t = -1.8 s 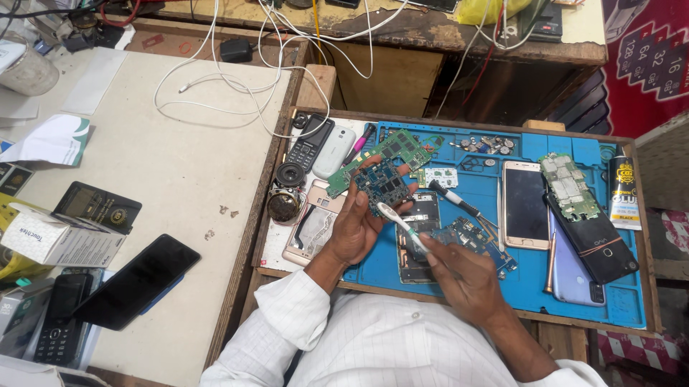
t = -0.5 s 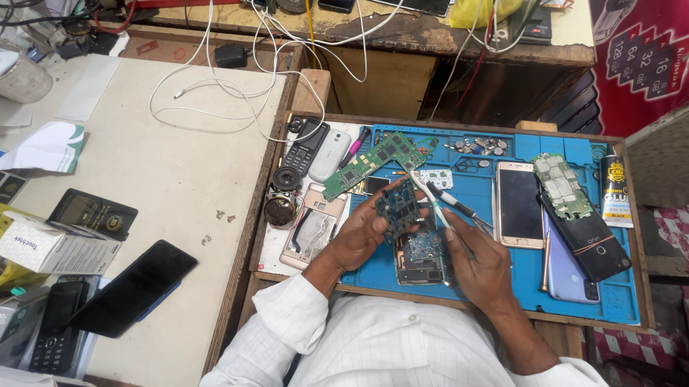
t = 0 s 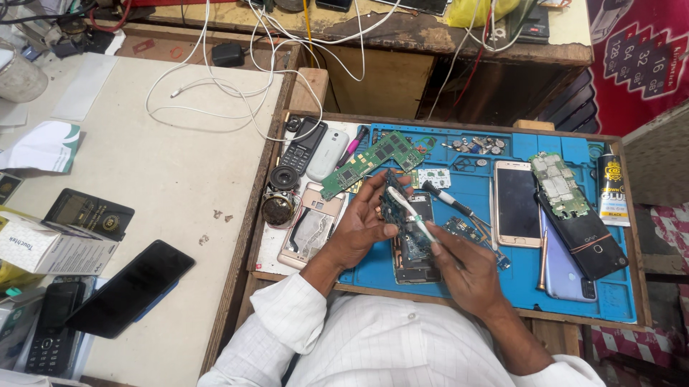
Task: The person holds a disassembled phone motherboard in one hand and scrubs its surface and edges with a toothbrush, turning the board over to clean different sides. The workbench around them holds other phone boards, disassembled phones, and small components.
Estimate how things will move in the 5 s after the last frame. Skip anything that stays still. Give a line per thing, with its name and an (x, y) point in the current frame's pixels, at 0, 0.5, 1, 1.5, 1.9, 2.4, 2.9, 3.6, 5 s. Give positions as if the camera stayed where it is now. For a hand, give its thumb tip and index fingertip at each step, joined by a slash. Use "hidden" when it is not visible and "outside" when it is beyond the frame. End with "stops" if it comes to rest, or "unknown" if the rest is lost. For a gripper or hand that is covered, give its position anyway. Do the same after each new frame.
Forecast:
blue phone motherboard: (394, 201) (388, 192) (373, 196) (371, 192) (375, 191) (373, 193) (395, 212) (382, 199) (376, 197)
white and green toothbrush: (421, 224) (416, 236) (420, 225) (421, 220) (411, 233) (424, 219) (413, 233) (409, 235) (426, 216)
left hand: (396, 231)/(392, 171) (386, 215)/(385, 167) (347, 200)/(385, 166) (347, 195)/(370, 158) (351, 196)/(370, 157) (343, 190)/(375, 161) (363, 207)/(403, 180) (372, 216)/(381, 172) (350, 207)/(376, 161)
right hand: (434, 249)/(431, 224) (431, 257)/(424, 233) (431, 249)/(428, 223) (433, 246)/(429, 220) (428, 256)/(422, 231) (435, 245)/(432, 219) (428, 258)/(422, 234) (423, 259)/(419, 234) (437, 241)/(435, 216)

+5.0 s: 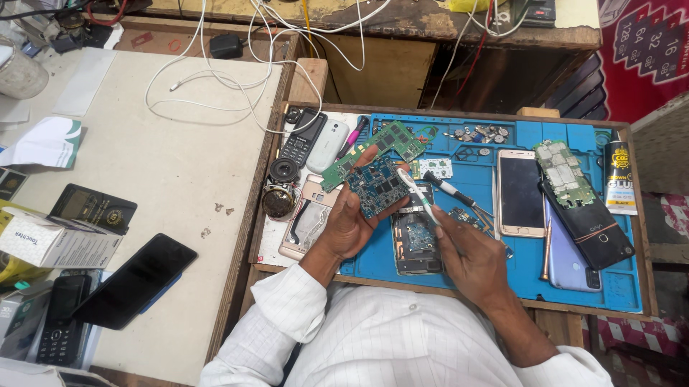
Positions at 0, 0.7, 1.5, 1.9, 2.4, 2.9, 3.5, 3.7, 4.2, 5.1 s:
blue phone motherboard: (377, 187) (393, 203) (391, 191) (377, 182) (395, 202) (363, 176) (389, 210) (388, 207) (369, 184) (374, 181)
white and green toothbrush: (427, 206) (431, 205) (409, 232) (408, 232) (413, 229) (409, 229) (425, 210) (430, 207) (422, 211) (411, 231)
left hand: (351, 197)/(377, 151) (372, 217)/(408, 183) (379, 216)/(393, 164) (369, 208)/(376, 154) (381, 226)/(399, 170) (354, 192)/(362, 149) (371, 230)/(402, 174) (367, 227)/(404, 179) (359, 202)/(371, 150) (370, 208)/(372, 151)
right hand: (439, 231)/(437, 206) (440, 230)/(438, 204) (425, 256)/(418, 230) (425, 256)/(417, 231) (429, 253)/(422, 228) (426, 253)/(418, 227) (436, 237)/(432, 211) (441, 232)/(440, 207) (433, 238)/(430, 211) (427, 254)/(421, 229)

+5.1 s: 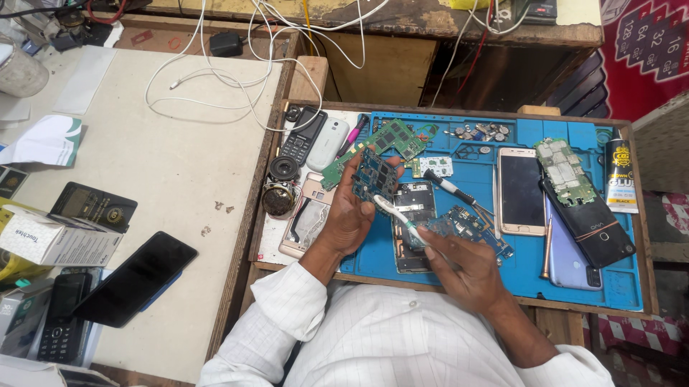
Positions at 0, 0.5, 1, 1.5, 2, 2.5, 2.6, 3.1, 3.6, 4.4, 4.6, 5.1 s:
blue phone motherboard: (375, 178) (376, 190) (383, 189) (381, 190) (389, 195) (398, 200) (399, 200) (387, 185) stops
white and green toothbrush: (411, 228) (427, 207) (431, 203) (432, 204) (420, 210) (419, 215) (419, 214) (412, 225) (412, 225) (417, 213) (414, 218) (460, 194)
left hand: (370, 205)/(372, 148) (356, 208)/(385, 156) (345, 181)/(401, 168) (347, 175)/(401, 169) (364, 193)/(403, 167) (384, 211)/(401, 164) (385, 212)/(400, 164) (374, 202)/(382, 154) (375, 207)/(384, 157) (358, 190)/(387, 153) (365, 194)/(391, 156) (352, 175)/(389, 153)
right hand: (428, 251)/(422, 226) (438, 232)/(435, 205) (442, 230)/(439, 204) (442, 230)/(440, 203) (433, 238)/(430, 209) (432, 242)/(427, 217) (432, 241)/(427, 215) (427, 251)/(422, 224) (429, 250)/(422, 224) (430, 241)/(426, 215) (429, 244)/(423, 218) (457, 233)/(452, 209)

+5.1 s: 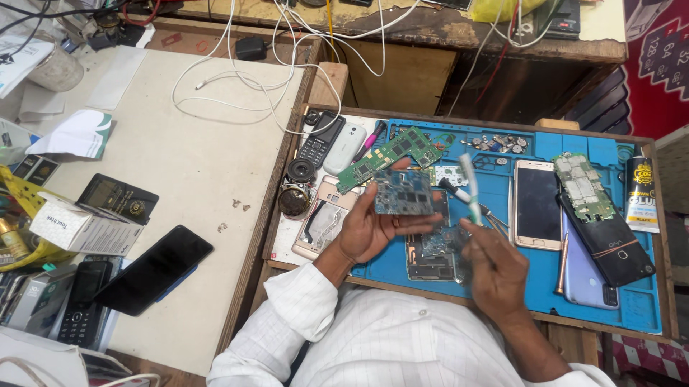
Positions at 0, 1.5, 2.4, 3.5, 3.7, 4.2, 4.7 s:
blue phone motherboard: (404, 192) (439, 228) (424, 236) (381, 180) (402, 207) (392, 195) (382, 187)
white and green toothbrush: (475, 204) (486, 199) (470, 204) (423, 223) (439, 212) stops
left hand: (369, 180)/(406, 161) (414, 245)/(431, 194) (383, 220)/(447, 199) (367, 196)/(385, 158) (373, 217)/(413, 175) (371, 209)/(404, 167) (367, 205)/(395, 161)
right hand: (470, 244)/(467, 219) (447, 260)/(464, 214) (440, 265)/(454, 216) (441, 253)/(437, 231) (454, 242)/(451, 221) (458, 243)/(455, 222) (452, 244)/(449, 222)

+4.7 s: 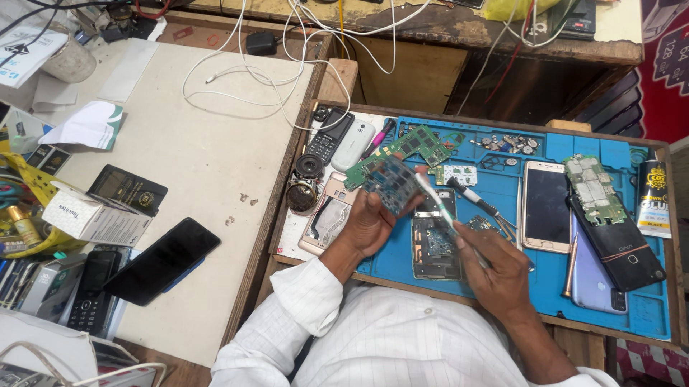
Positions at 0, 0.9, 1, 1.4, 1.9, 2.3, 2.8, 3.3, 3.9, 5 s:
blue phone motherboard: (392, 184) (398, 192) (396, 188) (415, 203) (380, 180) (414, 204) (380, 182) (414, 205) (379, 181) (412, 206)
white and green toothbrush: (446, 214) (444, 216) (441, 218) (426, 232) (427, 233) (428, 232) (425, 233) (426, 232) (427, 230) (452, 212)
left hand: (377, 201)/(404, 159) (382, 213)/(405, 160) (383, 210)/(399, 158) (400, 229)/(421, 172) (361, 198)/(390, 156) (399, 229)/(424, 179) (361, 202)/(389, 157) (388, 223)/(424, 177) (353, 197)/(391, 156) (382, 220)/(428, 181)
right hand: (460, 243)/(457, 221) (460, 247)/(456, 225) (457, 250)/(452, 228) (448, 262)/(441, 241) (448, 263)/(442, 243) (449, 264)/(444, 244) (446, 263)/(439, 244) (447, 265)/(443, 245) (445, 261)/(440, 240) (462, 240)/(462, 218)

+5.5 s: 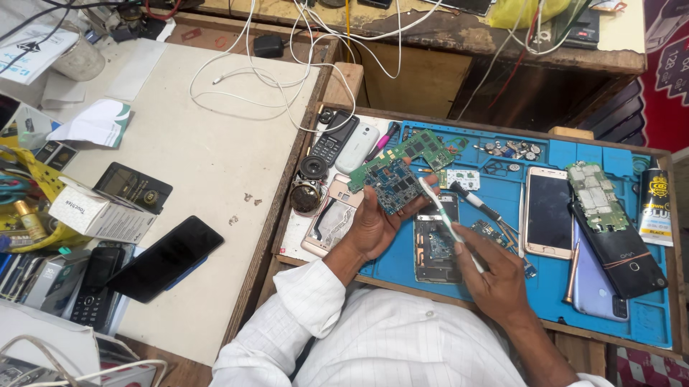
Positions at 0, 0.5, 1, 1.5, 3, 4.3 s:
blue phone motherboard: (394, 186) (398, 190) (409, 197) (424, 213) (417, 205) (452, 224)
white and green toothbrush: (446, 217) (426, 237) (431, 231) (432, 231) (434, 237) (476, 204)
left hand: (366, 188)/(409, 159) (366, 193)/(414, 166) (371, 180)/(424, 167) (391, 202)/(436, 185) (415, 235)/(422, 176) (423, 204)/(427, 201)
right hand: (457, 249)/(455, 226) (446, 267)/(439, 244) (448, 260)/(443, 235) (447, 264)/(445, 239) (450, 269)/(445, 246) (475, 243)/(473, 248)

